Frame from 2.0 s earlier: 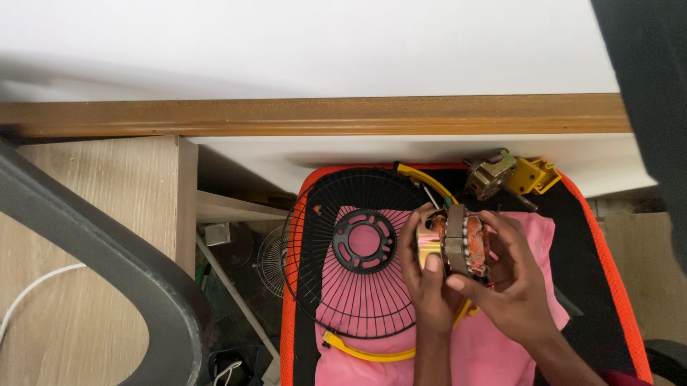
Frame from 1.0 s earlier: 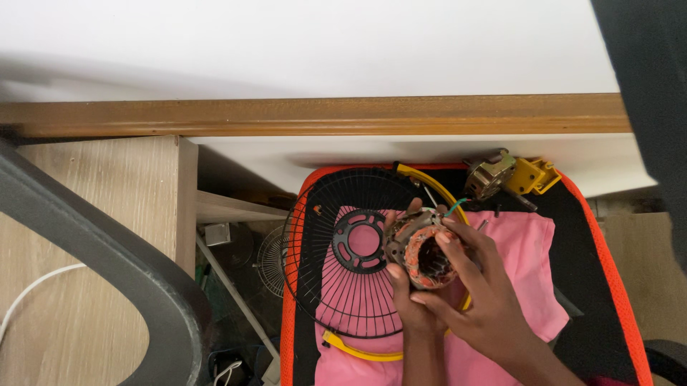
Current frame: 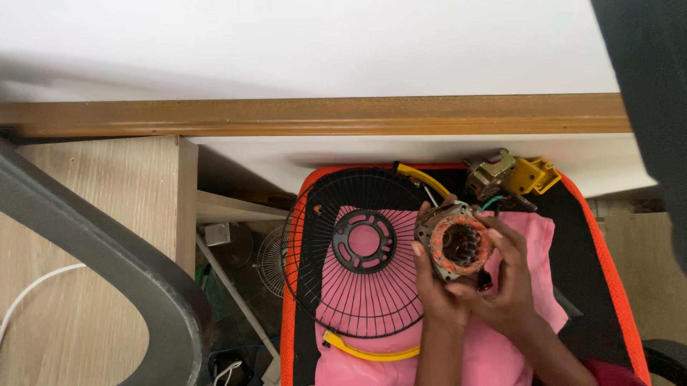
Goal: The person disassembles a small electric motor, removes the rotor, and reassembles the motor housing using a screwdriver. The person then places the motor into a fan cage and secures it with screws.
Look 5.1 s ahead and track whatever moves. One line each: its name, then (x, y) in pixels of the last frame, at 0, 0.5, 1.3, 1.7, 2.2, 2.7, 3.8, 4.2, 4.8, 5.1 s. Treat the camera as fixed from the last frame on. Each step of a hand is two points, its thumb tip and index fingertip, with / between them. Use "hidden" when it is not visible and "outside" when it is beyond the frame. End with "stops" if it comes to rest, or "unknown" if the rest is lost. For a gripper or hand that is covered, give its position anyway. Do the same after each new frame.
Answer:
motor stator with copper windings: (454, 242) (446, 250) (377, 267) (380, 263) (383, 292) (381, 319) (369, 324) (374, 324) (369, 328) (377, 335)
black wire fan cage with yellow bracket: (363, 251) (363, 251) (363, 251) (362, 246) (367, 235) (380, 234) (403, 246) (404, 248) (395, 245) (399, 242)
left hand: (412, 243)/(427, 205) (408, 255)/(420, 214) (329, 282)/(346, 231) (334, 278)/(352, 229) (323, 304)/(352, 241) (319, 325)/(353, 260) (308, 338)/(341, 275) (316, 334)/(349, 274) (316, 331)/(349, 276) (322, 331)/(355, 278)
right hand: (448, 284)/(488, 229) (488, 244)/(502, 211) (425, 254)/(431, 214) (427, 243)/(433, 214) (440, 262)/(450, 232) (448, 267)/(461, 231) (490, 248)/(510, 230) (487, 247)/(497, 219) (481, 251)/(488, 217) (500, 253)/(493, 226)

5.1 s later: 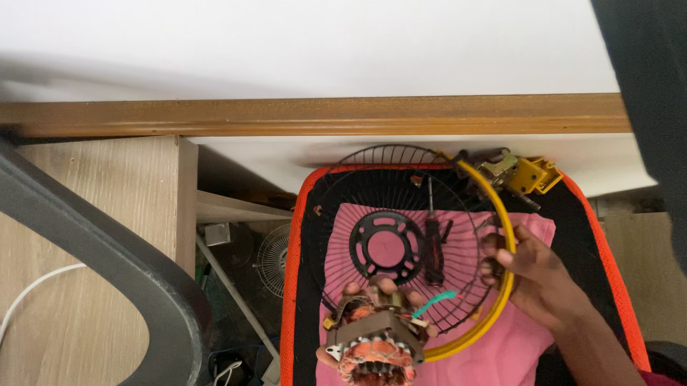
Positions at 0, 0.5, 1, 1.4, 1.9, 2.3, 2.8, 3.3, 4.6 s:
motor stator with copper windings: (377, 337) (367, 352) (378, 341) (371, 268) (384, 264) (390, 259) (387, 272) (395, 266) (377, 268)
black wire fan cage with yellow bracket: (398, 243) (418, 253) (451, 207) (419, 174) (429, 179) (432, 174) (432, 174) (432, 174) (489, 166)
pink cloth: (445, 306) (445, 306) (445, 306) (445, 306) (445, 306) (445, 306) (442, 285) (449, 296) (439, 304)
left hand: (322, 333)/(355, 280) (328, 328)/(361, 280) (329, 315)/(361, 270) (325, 278)/(352, 238) (338, 267)/(364, 229) (343, 263)/(368, 217) (335, 269)/(364, 224) (348, 265)/(375, 228) (369, 258)/(355, 236)
right hand: (500, 255)/(493, 228) (542, 276)/(515, 226) (599, 244)/(587, 198) (536, 201)/(545, 158) (535, 198)/(521, 166) (498, 235)/(506, 216) (420, 352)/(414, 318) (430, 348)/(421, 330) (542, 227)/(568, 202)

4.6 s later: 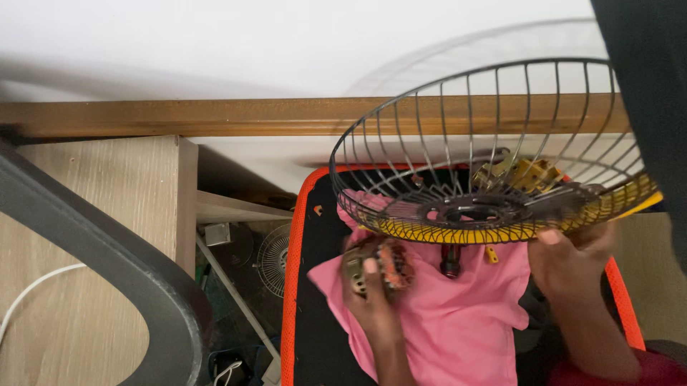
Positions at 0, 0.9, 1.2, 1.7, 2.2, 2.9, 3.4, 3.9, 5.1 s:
motor stator with copper windings: (378, 268) (370, 282) (385, 284) (419, 312) (331, 312) (369, 313) (398, 266) (403, 282) (408, 268)
black wire fan cage with yellow bracket: (489, 166) (504, 163) (497, 158) (492, 144) (517, 154) (404, 176) (421, 185) (413, 186) (427, 187)
pink cloth: (440, 302) (440, 302) (440, 302) (440, 302) (440, 302) (440, 302) (440, 302) (440, 302) (464, 306)
left hand: (370, 258)/(356, 236) (333, 271)/(360, 249) (359, 265)/(376, 251) (423, 303)/(427, 281) (294, 313)/(318, 289) (337, 318)/(339, 273) (353, 269)/(377, 235) (352, 282)/(380, 232) (355, 270)/(386, 225)
right hand: (542, 227)/(568, 202) (552, 225)/(559, 183) (541, 218)/(549, 191) (531, 214)/(544, 200) (566, 226)/(581, 201) (457, 223)/(473, 200) (482, 235)/(485, 211) (483, 231)/(488, 202) (529, 246)/(523, 224)

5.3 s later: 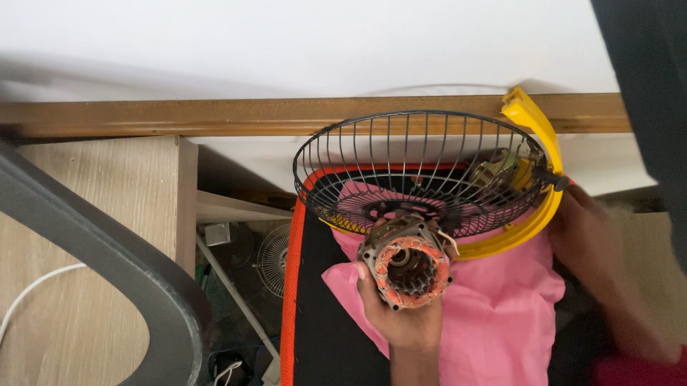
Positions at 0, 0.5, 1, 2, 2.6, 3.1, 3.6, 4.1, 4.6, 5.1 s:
motor stator with copper windings: (406, 264) (408, 276) (352, 322) (461, 296) (394, 292) (400, 269) (404, 271) (403, 270) (393, 267) (399, 268)
brass motor cover with rotor shaft: (495, 174) (495, 174) (495, 174) (495, 174) (495, 174) (502, 171) (609, 196) (530, 304) (441, 269) (434, 265)
pink cloth: (464, 300) (466, 294) (457, 294) (404, 299) (451, 295) stops
left hand: (353, 264)/(384, 223) (360, 276)/(384, 232) (295, 315)/(334, 265) (412, 292)/(437, 245) (348, 299)/(368, 253) (365, 278)/(378, 244) (375, 280)/(383, 241) (379, 275)/(378, 240) (387, 272)/(376, 241) (395, 273)/(388, 237)
right hand: (548, 212)/(545, 193) (462, 383)/(453, 367) (410, 376)/(400, 353) (537, 350)/(518, 332) (528, 213)/(539, 188) (508, 201)/(513, 193) (649, 213)/(627, 216) (591, 290)/(566, 285) (485, 270)/(473, 267) (470, 278)/(465, 270)

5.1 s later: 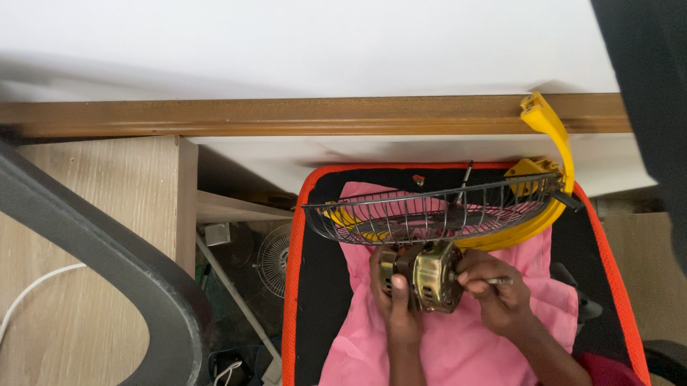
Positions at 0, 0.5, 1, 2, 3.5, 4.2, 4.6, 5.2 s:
motor stator with copper windings: (399, 273) (396, 276) (402, 275) (395, 274) (403, 277) (405, 279) (405, 277) (414, 287)
brass motor cover with rotor shaft: (436, 277) (433, 281) (439, 277) (428, 282) (437, 281) (439, 285) (437, 284) (443, 297)
left hand: (395, 279)/(389, 241) (388, 277)/(393, 243) (402, 275)/(388, 247) (379, 282)/(391, 245) (404, 274)/(392, 245) (403, 274)/(396, 249) (404, 273)/(393, 250) (410, 280)/(400, 248)
right hand: (472, 285)/(467, 277) (433, 320)/(449, 259) (443, 318)/(456, 237) (448, 313)/(430, 262) (437, 316)/(452, 253) (438, 321)/(455, 265) (435, 326)/(451, 245) (438, 325)/(441, 261)

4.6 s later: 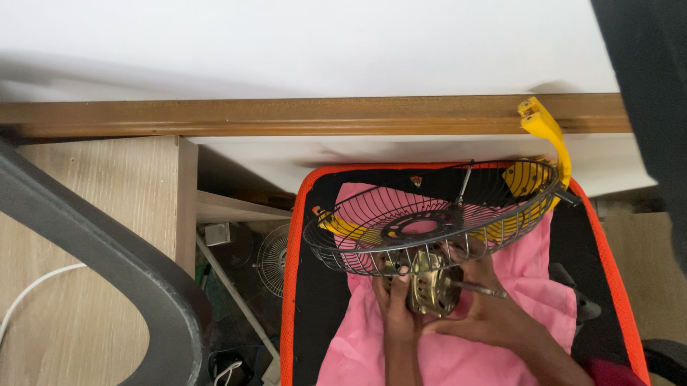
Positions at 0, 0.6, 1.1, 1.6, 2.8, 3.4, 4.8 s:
motor stator with copper windings: (404, 277) (413, 286) (420, 288) (421, 289) (440, 293) (433, 292) (408, 279)
brass motor cover with rotor shaft: (436, 284) (442, 297) (449, 300) (448, 302) (468, 304) (460, 302) (432, 287)
left hand: (403, 273)/(391, 250) (409, 280)/(399, 248) (405, 275)/(406, 251) (408, 275)/(409, 247) (408, 274)/(407, 250) (418, 275)/(418, 251) (380, 271)/(400, 248)
right hand: (434, 326)/(449, 244) (436, 325)/(439, 260) (442, 330)/(456, 268) (447, 323)/(453, 275) (448, 321)/(493, 284) (445, 316)/(482, 280) (428, 333)/(437, 242)

